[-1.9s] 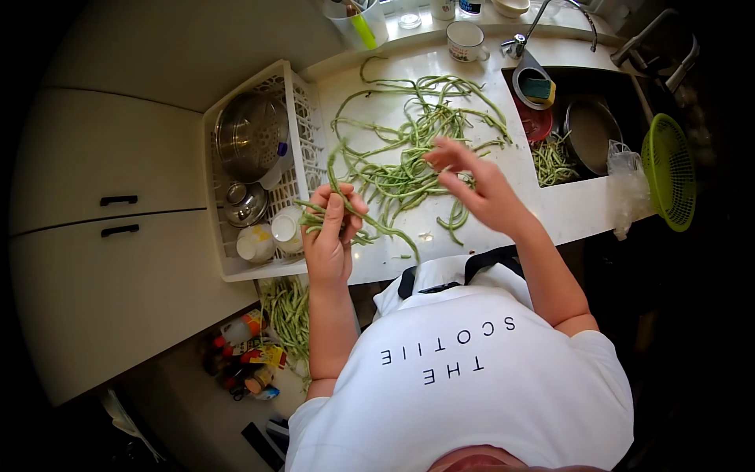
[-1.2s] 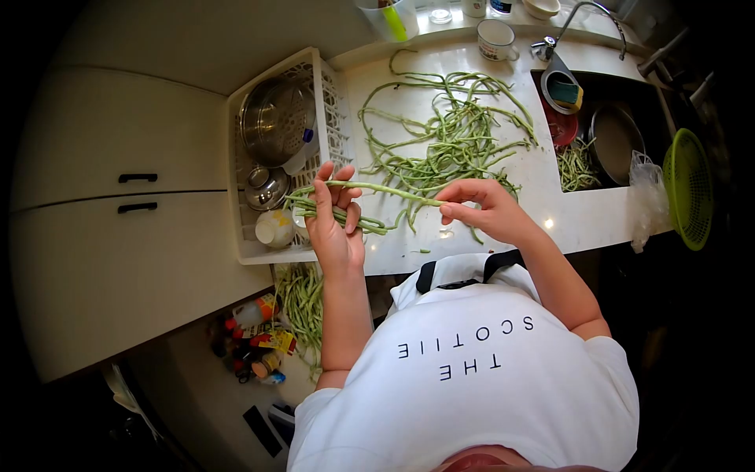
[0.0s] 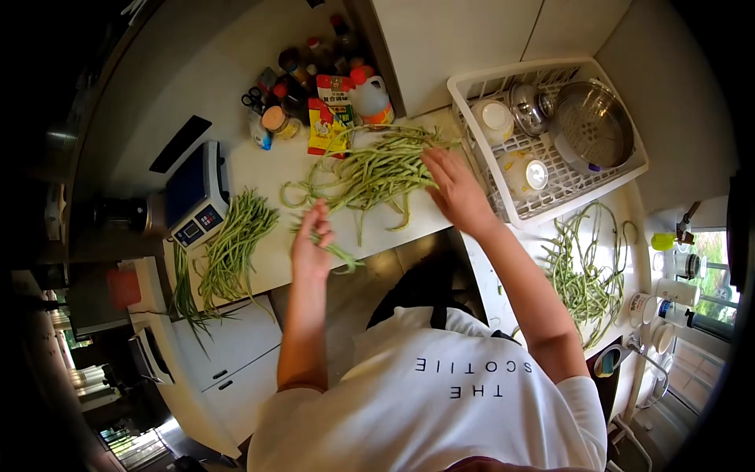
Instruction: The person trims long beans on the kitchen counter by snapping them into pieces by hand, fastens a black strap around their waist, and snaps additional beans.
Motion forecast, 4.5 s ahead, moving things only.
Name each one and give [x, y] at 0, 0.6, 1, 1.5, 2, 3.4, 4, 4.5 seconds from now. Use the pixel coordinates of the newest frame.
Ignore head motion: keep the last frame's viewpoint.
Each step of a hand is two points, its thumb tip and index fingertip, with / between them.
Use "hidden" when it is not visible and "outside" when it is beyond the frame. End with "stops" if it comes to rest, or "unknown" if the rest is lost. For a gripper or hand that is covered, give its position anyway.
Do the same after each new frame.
bunch of long green beans: [324, 244] [542, 241] [583, 257] [577, 276] [609, 315] [590, 250] [575, 225] [577, 254]
long green bean: hidden hidden hidden hidden [619, 325] [588, 275] [589, 235] hidden
left hand: [304, 209]/[319, 201] [554, 189]/[581, 195] [606, 209]/[610, 233] [600, 262]/[602, 272] [614, 327]/[615, 321] [617, 223]/[611, 224] [600, 190]/[602, 194] [599, 212]/[600, 223]
right hand: [429, 192]/[425, 167] [545, 288]/[521, 290] [549, 344]/[546, 340] [613, 343]/[621, 342] [617, 341]/[628, 334] [570, 328]/[565, 328] [587, 341]/[584, 333] [572, 302]/[574, 299]

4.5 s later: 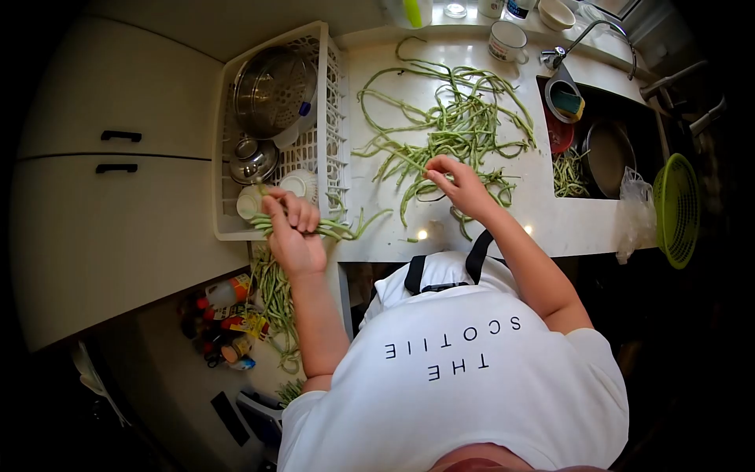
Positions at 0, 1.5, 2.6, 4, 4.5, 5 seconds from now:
bunch of long green beans: [309, 225] [408, 175] [435, 194] [391, 189] [266, 212] [295, 194]
left hand: [263, 200]/[279, 192] [413, 194]/[419, 189] [447, 202]/[444, 195] [369, 155]/[388, 149] [196, 209]/[202, 200] [247, 174]/[250, 162]
right hand: [429, 178]/[428, 173] [477, 121]/[473, 117] [477, 200]/[479, 196] [418, 220]/[407, 186] [487, 161]/[483, 155] [501, 139]/[504, 129]

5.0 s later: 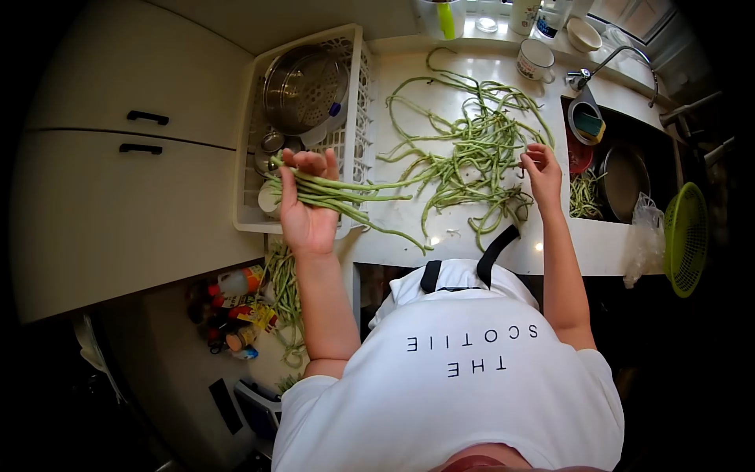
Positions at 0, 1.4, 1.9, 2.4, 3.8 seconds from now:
bunch of long green beans: [324, 192] [382, 191] [393, 194] [328, 237] [297, 432]
long green bean: hidden [409, 182] [423, 194] hidden hidden
left hand: [278, 169]/[283, 157] [381, 157]/[393, 150] [379, 168]/[397, 172] [274, 223]/[289, 223] [281, 421]/[280, 421]
right hand: [523, 156]/[526, 147] [451, 209]/[429, 210] [458, 214]/[453, 217] [582, 155]/[590, 136] [351, 400]/[348, 398]

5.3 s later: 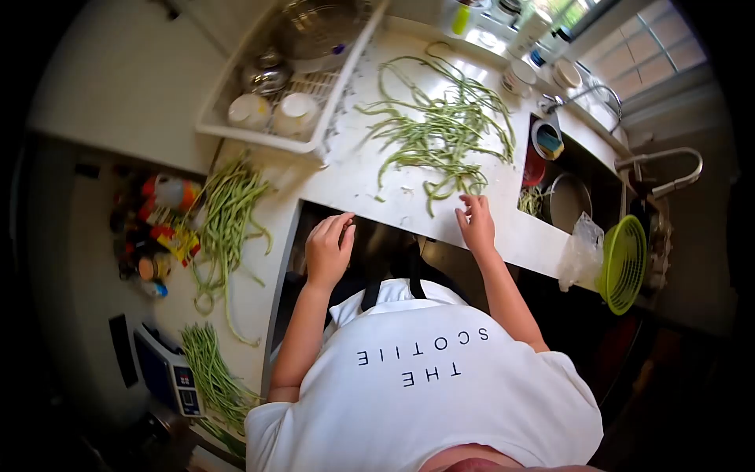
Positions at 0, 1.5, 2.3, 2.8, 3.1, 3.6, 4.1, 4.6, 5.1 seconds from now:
long green bean: hidden [461, 117] [420, 93] [429, 102] [440, 115] [463, 146] [461, 152] [455, 166] [426, 139]
left hand: [350, 228]/[349, 216] [441, 122]/[447, 125] [401, 59]/[412, 55] [369, 67]/[372, 69] [398, 87]/[398, 86] [434, 123]/[435, 119] [454, 153]/[454, 156] [457, 168]/[447, 176] [436, 137]/[437, 141]
right hand: [456, 212]/[459, 204] [484, 129]/[486, 110] [447, 152]/[441, 134] [505, 138]/[479, 127] [505, 142]/[479, 136] [492, 150]/[469, 146] [476, 158]/[476, 148] [456, 174]/[458, 178] [543, 175]/[551, 168]

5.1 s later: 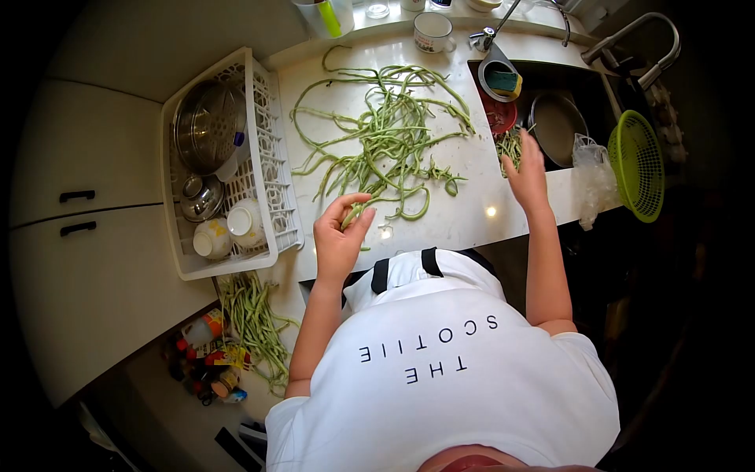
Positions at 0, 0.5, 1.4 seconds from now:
long green bean: [356, 211] [336, 233] [346, 220]
long green bean: [413, 214] [411, 216] [376, 224]
left hand: [365, 205]/[370, 202] [344, 211]/[355, 206] [370, 201]/[381, 191]
right hand: [510, 146]/[516, 133] [430, 191]/[426, 186] [409, 227]/[405, 216]

